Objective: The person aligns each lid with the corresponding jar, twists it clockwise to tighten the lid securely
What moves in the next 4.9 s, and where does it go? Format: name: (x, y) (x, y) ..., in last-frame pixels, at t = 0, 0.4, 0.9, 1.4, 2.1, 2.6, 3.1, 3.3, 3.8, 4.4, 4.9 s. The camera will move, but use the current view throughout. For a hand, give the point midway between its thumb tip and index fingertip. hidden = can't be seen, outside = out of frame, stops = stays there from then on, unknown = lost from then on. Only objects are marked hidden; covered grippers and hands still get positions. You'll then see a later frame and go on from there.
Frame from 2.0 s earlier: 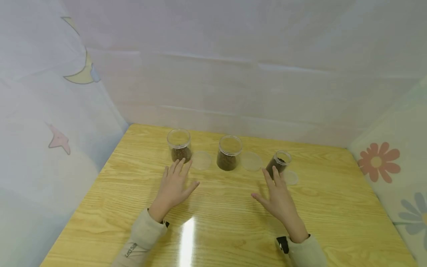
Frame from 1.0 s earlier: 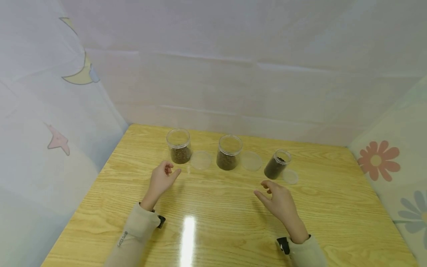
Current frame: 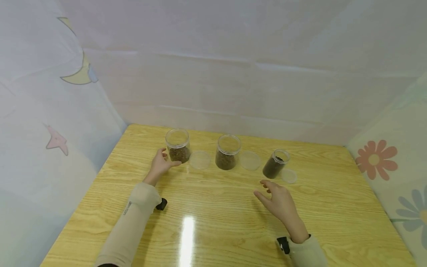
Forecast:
left hand: (176, 155) (179, 150) (180, 145) stops
right hand: (262, 189) (261, 190) (255, 190) (242, 186) (223, 177) (214, 176) (207, 175) (204, 173) (200, 166) (197, 160) (197, 160)

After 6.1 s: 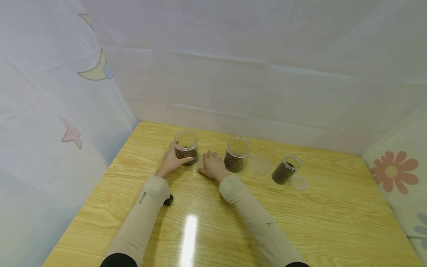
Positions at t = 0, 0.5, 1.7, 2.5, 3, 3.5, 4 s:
wide clear jar of coffee beans: (186, 148) (186, 149) (185, 153) (186, 155) (187, 158) (188, 159) (189, 161)
large translucent round lid: hidden hidden (205, 166) (206, 168) (208, 170) (210, 172) (213, 175)
left hand: (189, 149) (188, 150) (188, 153) (189, 156) (189, 159) (191, 160) (192, 163)
right hand: (205, 163) (205, 164) (207, 167) (208, 171) (209, 171) (212, 173) (215, 175)

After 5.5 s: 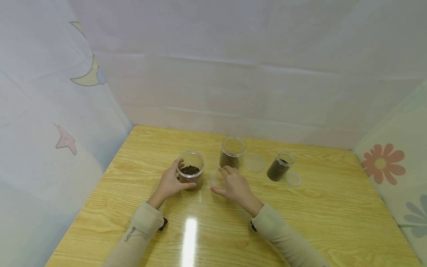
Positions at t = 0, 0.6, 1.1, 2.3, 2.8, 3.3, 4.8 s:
wide clear jar of coffee beans: (191, 170) (194, 173) (197, 175) (203, 177) (207, 179) (211, 181) (219, 187)
large translucent round lid: (219, 179) (223, 180) (226, 182) (236, 185) (240, 187) (243, 188) (253, 192)
left hand: (193, 172) (197, 174) (199, 176) (207, 179) (210, 181) (214, 183) (222, 188)
right hand: (219, 180) (224, 181) (227, 183) (237, 186) (240, 187) (243, 188) (254, 192)

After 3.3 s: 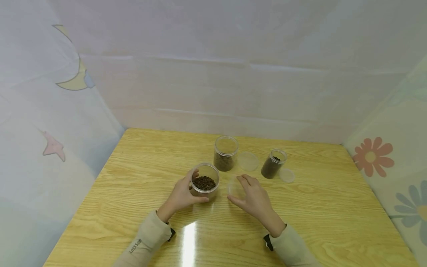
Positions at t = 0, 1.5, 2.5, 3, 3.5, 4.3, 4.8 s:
wide clear jar of coffee beans: (205, 182) (213, 187) (218, 189) (219, 190) (219, 190) stops
large translucent round lid: (237, 188) (247, 191) (253, 193) (254, 194) (255, 194) stops
left hand: (208, 184) (216, 188) (221, 191) (222, 192) (223, 192) stops
right hand: (237, 188) (248, 191) (254, 193) (255, 194) (255, 194) (257, 193) (258, 191)

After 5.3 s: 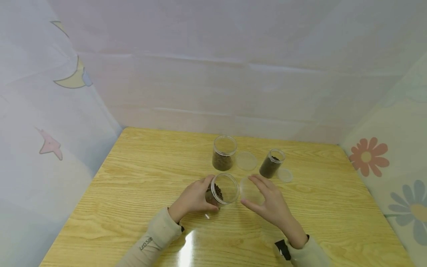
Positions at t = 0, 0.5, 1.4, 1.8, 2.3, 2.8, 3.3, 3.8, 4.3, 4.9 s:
large translucent round lid: (250, 191) (243, 189) (229, 188) (227, 187) (228, 186) (228, 186) (229, 187) stops
right hand: (250, 190) (241, 188) (227, 188) (225, 188) (226, 188) (227, 187) (229, 185) (231, 185) (231, 195) (231, 194)

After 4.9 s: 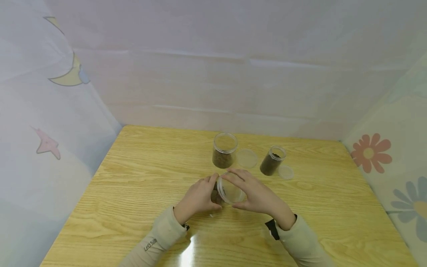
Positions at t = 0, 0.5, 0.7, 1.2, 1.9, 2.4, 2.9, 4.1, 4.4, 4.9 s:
right hand: (231, 193) (231, 191) (232, 191) (232, 188) (234, 183) (233, 185) (234, 194) (234, 189) stops

